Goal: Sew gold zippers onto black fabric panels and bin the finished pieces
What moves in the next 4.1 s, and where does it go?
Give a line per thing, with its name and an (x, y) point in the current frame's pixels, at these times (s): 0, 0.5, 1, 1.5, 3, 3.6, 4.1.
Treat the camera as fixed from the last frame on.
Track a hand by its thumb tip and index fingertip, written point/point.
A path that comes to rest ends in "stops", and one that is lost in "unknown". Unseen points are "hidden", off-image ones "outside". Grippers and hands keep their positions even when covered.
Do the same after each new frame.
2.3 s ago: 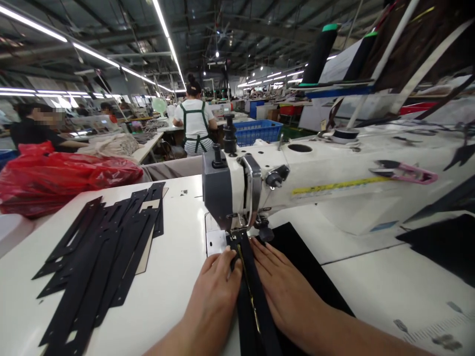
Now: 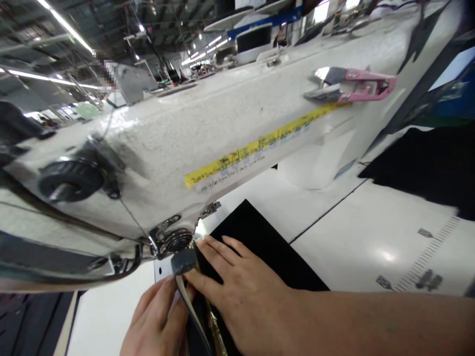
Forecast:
black fabric panel with gold zipper: (230, 292) (218, 316) (224, 337) (232, 304) (223, 321) (224, 325) (225, 315)
left hand: (182, 313)/(198, 283) (182, 310)/(197, 281) outside/(195, 288) outside/(205, 284) (178, 321)/(198, 282) (179, 315)/(197, 283) (178, 303)/(196, 281)
right hand: (203, 313)/(183, 266) (217, 295)/(187, 278) (202, 319)/(193, 266) outside/(198, 257) (218, 312)/(188, 279) (221, 303)/(191, 277) (217, 305)/(191, 274)

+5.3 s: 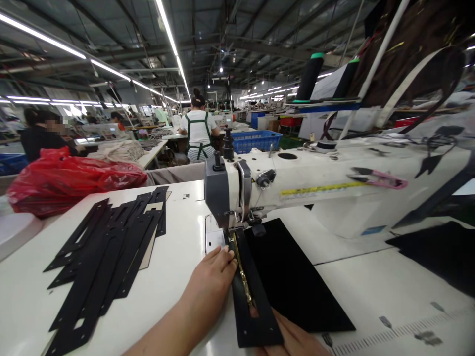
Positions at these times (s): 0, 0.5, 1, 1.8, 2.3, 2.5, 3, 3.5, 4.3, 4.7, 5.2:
black fabric panel with gold zipper: (271, 279) (267, 269) (262, 255) (247, 251) (249, 258) (253, 258) (251, 258) (251, 256) (256, 251) (261, 249) (261, 243)
left hand: (229, 269)/(240, 263) (233, 257)/(240, 251) (232, 250)/(237, 248) (222, 260)/(236, 253) (229, 262)/(239, 258) (229, 262)/(238, 257) (229, 260)/(239, 258) (230, 260)/(238, 257) (219, 260)/(236, 250) (231, 265)/(241, 261) (234, 254)/(240, 255)

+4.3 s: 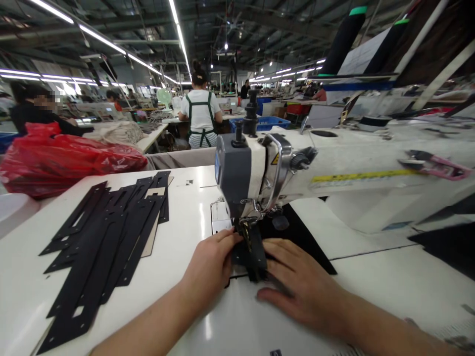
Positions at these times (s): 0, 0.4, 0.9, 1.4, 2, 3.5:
black fabric panel with gold zipper: (269, 243) (275, 241) (274, 235) (276, 224) (276, 220) (266, 217)
left hand: (227, 251)/(246, 240) (241, 257)/(251, 253) (245, 245)/(251, 246) (234, 239)/(244, 239) (239, 244)/(248, 242) (234, 237)/(240, 238)
right hand: (258, 276)/(250, 258) (262, 281)/(254, 281) (258, 264)/(253, 270) (252, 252)/(245, 253) (252, 251)/(241, 250) (253, 231)/(248, 236)

